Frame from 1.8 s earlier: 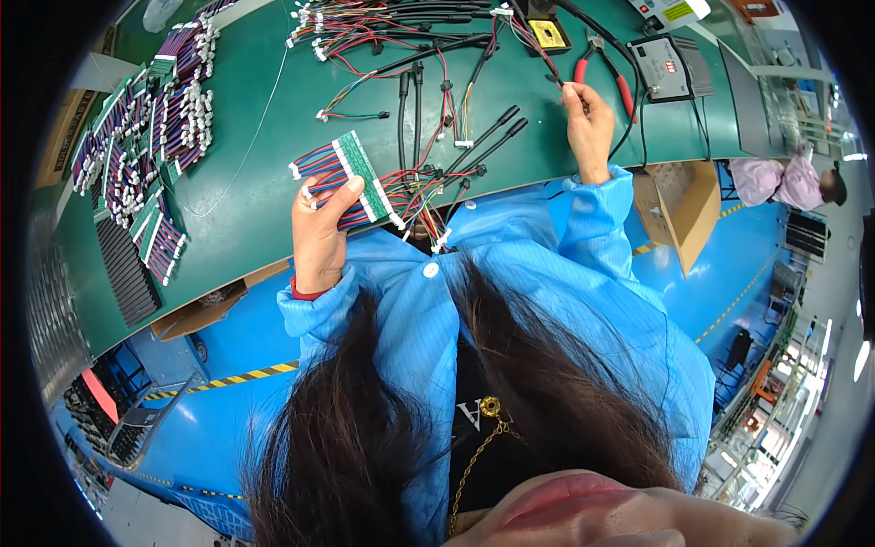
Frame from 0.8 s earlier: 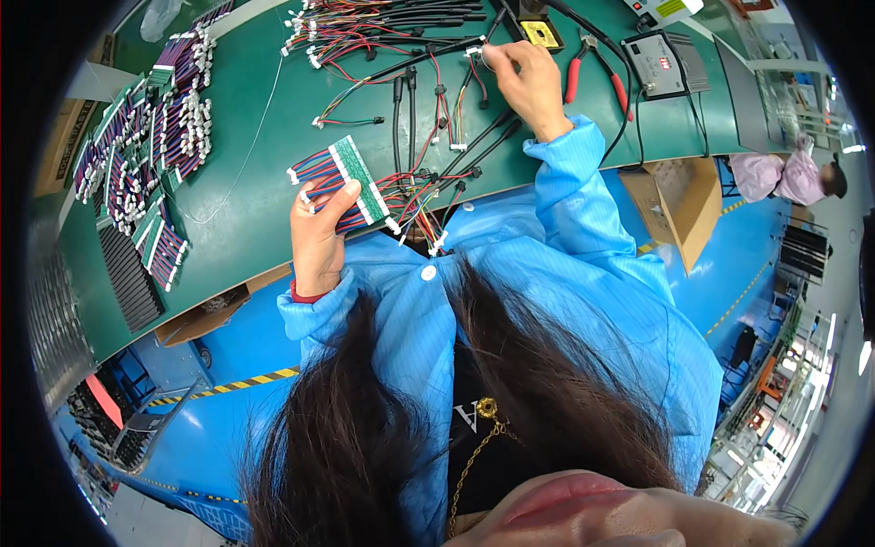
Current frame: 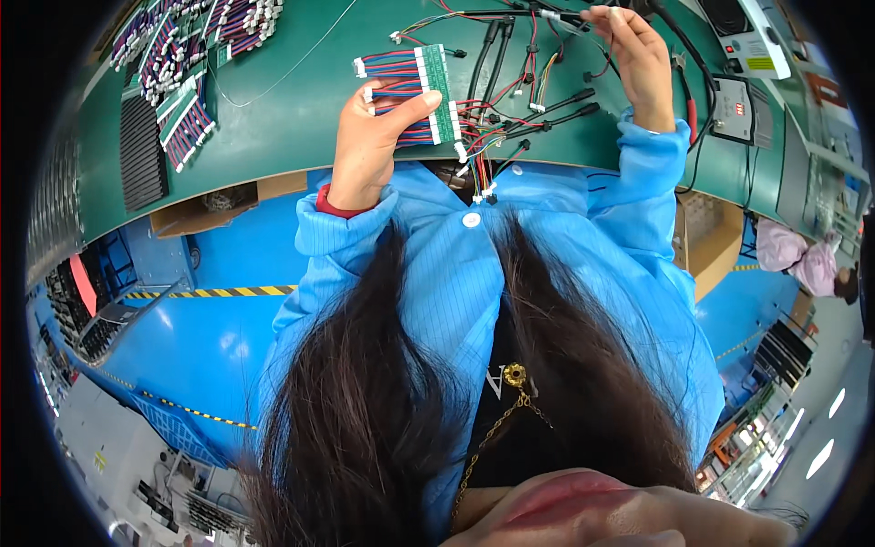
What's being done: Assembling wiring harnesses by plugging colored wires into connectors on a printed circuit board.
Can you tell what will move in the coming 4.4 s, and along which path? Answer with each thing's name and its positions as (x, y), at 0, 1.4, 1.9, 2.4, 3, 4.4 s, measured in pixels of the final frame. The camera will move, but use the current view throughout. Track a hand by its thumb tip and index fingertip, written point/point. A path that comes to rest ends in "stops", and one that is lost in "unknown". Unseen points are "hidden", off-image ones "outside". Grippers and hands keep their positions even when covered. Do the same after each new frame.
green circuit board with colored wires: (432, 94) (470, 96) (470, 98) (466, 97) (426, 96) (470, 94)
black cable harness with white plugs: (581, 22) (505, 98) (502, 98) (500, 100) (473, 102) (507, 102)
left hand: (432, 101)/(418, 80) (465, 104)/(458, 80) (470, 105)/(460, 79) (466, 111)/(451, 85) (426, 95)/(394, 89) (457, 87)/(465, 75)
right hand: (611, 13)/(599, 11) (495, 96)/(488, 99) (496, 95)/(491, 97) (489, 97)/(486, 102) (468, 99)/(467, 100) (499, 99)/(489, 101)

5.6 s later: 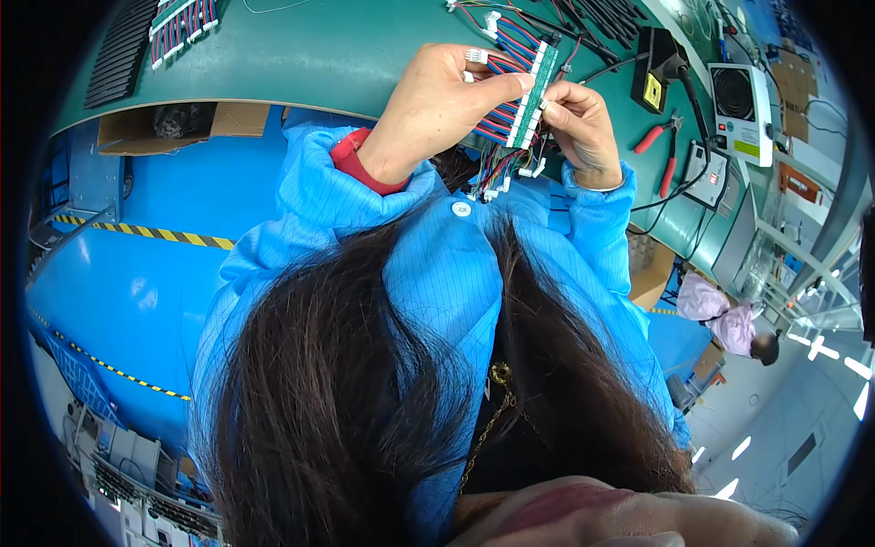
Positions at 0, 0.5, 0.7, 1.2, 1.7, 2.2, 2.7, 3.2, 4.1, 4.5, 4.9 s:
green circuit board with colored wires: (529, 94) (536, 99) (535, 101) (538, 100) (537, 102) (498, 98) (451, 86) (446, 84) (447, 78) (446, 78) (471, 77)
black cable harness with white plugs: (547, 112) (549, 115) (550, 116) (553, 118) (550, 119) (514, 124) (534, 122) (532, 122) (524, 109) (518, 107) (532, 109)
black cable harness with white plugs: hidden hidden hidden hidden hidden hidden (588, 83) (588, 83) (563, 81) (543, 78) (551, 77)
left hand: (521, 89)/(527, 76) (527, 95)/(532, 82) (528, 95)/(533, 83) (528, 96)/(533, 82) (528, 99)/(533, 83) (498, 94)/(499, 85) (449, 85)/(448, 69) (439, 86)/(440, 68) (441, 76)/(440, 59) (444, 77)/(443, 59) (468, 75)/(465, 58)
right hand: (545, 110)/(540, 102) (552, 116)/(547, 108) (552, 116)/(548, 109) (550, 116)/(549, 110) (547, 115)/(547, 108) (504, 110)/(504, 109) (601, 68)/(604, 70) (594, 83)/(592, 73) (560, 86)/(563, 73) (549, 68)/(544, 57) (550, 66)/(542, 69)

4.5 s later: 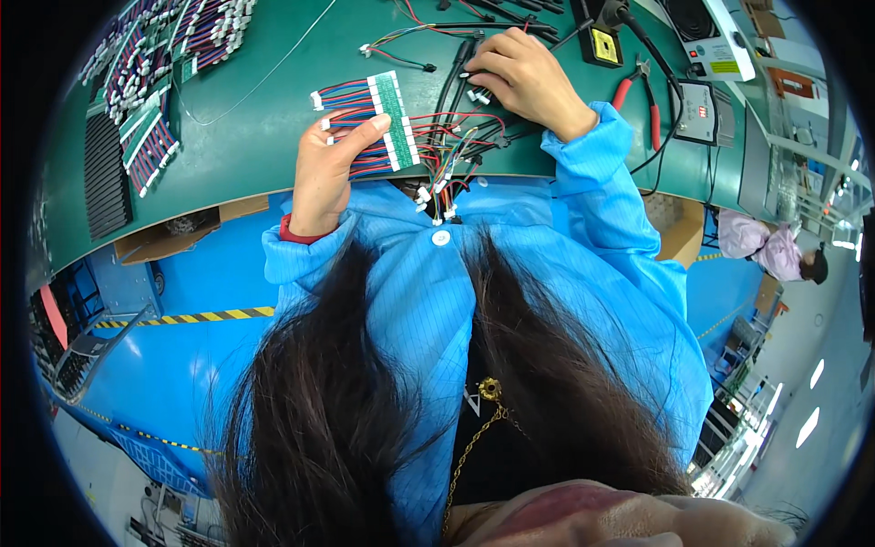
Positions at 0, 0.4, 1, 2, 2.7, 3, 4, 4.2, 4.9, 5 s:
green circuit board with colored wires: (388, 122) (409, 113) (419, 107) (439, 110) (455, 110) (461, 108) stops
black cable harness with white plugs: (480, 83) (483, 81) (483, 79) (470, 110) (486, 107) stops
left hand: (385, 122)/(380, 105) (403, 113)/(397, 96) (415, 108)/(408, 91) (429, 107)/(426, 92) (451, 109)/(451, 92) (459, 112)/(453, 92) (462, 106)/(455, 89) (460, 109)/(456, 94) stops
right hand: (487, 68)/(477, 60) (481, 68)/(477, 74) (484, 59)/(479, 79) (468, 103)/(462, 97) (484, 100)/(478, 99) (490, 101)/(484, 100) (497, 92)/(491, 94) stops

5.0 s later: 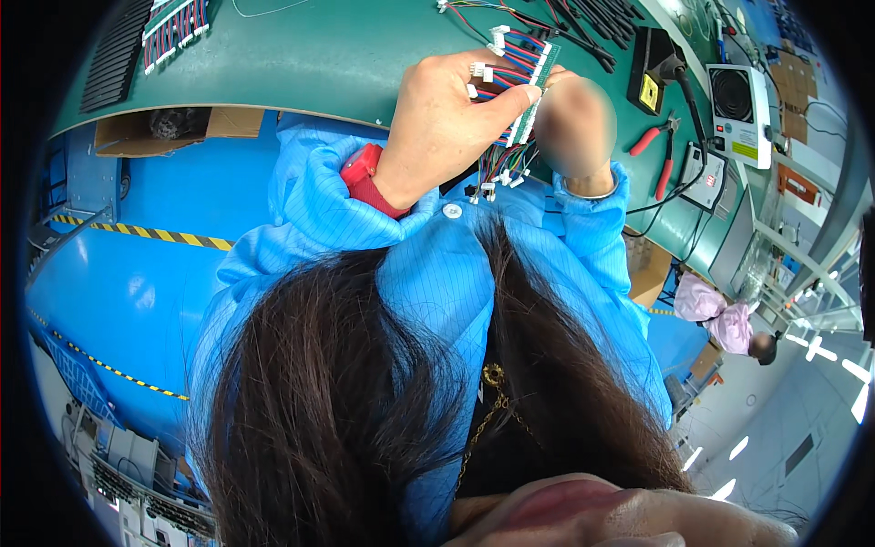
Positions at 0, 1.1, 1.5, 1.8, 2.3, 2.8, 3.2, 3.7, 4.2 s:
right hand: (546, 91)/(541, 92) (541, 86)/(534, 86) (539, 89)/(535, 91) (540, 92)/(535, 94) (543, 95)/(539, 92) (542, 100)/(532, 97) (540, 101)/(540, 91) (535, 107)/(541, 96) (535, 110)/(542, 102)

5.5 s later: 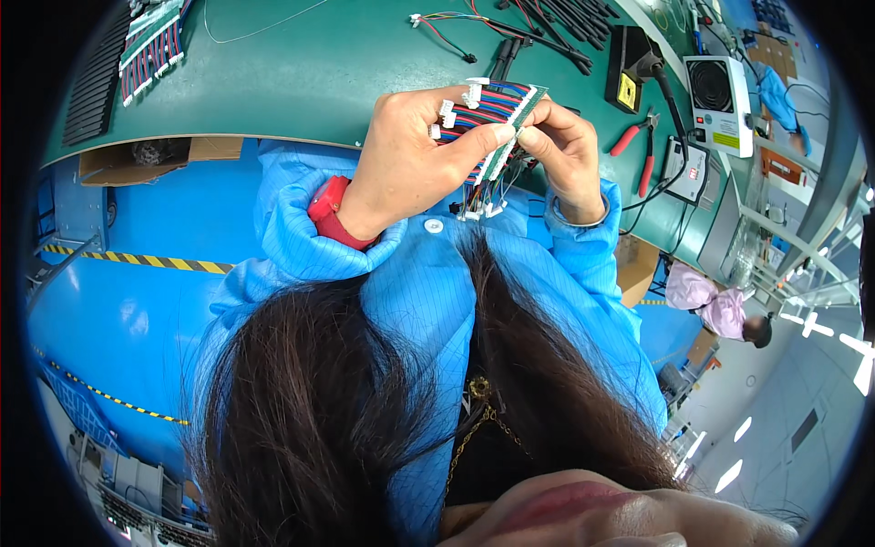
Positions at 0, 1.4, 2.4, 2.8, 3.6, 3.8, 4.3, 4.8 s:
green circuit board with colored wires: (502, 131) (448, 114) (387, 82) (382, 85) (398, 87) (402, 87) (439, 86) (467, 99)
black cable harness with white plugs: (522, 139) (469, 118) hidden hidden hidden hidden hidden hidden
black cable harness with white plugs: (489, 23) (489, 23) outside (725, 20) (556, 92) (546, 86) (507, 87) (492, 99)
left hand: (494, 137)/(501, 116) (438, 109)/(439, 99) (377, 73)/(379, 63) (378, 77)/(379, 64) unknown
right hand: (511, 136)/(512, 133) (459, 113)/(461, 113) outside (719, 16)/(709, 7) (572, 66)/(576, 58) (571, 43)/(571, 40) (515, 73)/(503, 71) (491, 88)/(485, 88)

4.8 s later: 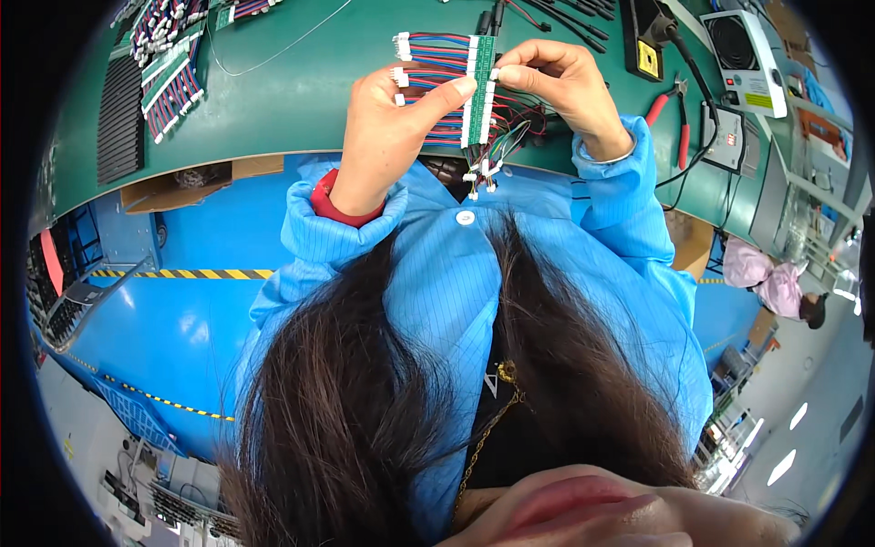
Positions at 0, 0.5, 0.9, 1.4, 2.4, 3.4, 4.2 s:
green circuit board with colored wires: (474, 90) (491, 95) (500, 98) (504, 99) (510, 100) (459, 100) (429, 95)
black cable harness with white plugs: (503, 86) (521, 94) (525, 93) (529, 92) (530, 94) (486, 94) hidden
left hand: (465, 86)/(466, 72) (485, 91)/(484, 74) (495, 95)/(493, 78) unknown
right hand: (500, 76)/(495, 76) (520, 82)/(510, 86) (522, 82)/(515, 87) (530, 81)/(523, 86) (526, 85)/(526, 85) (483, 82)/(484, 83) outside

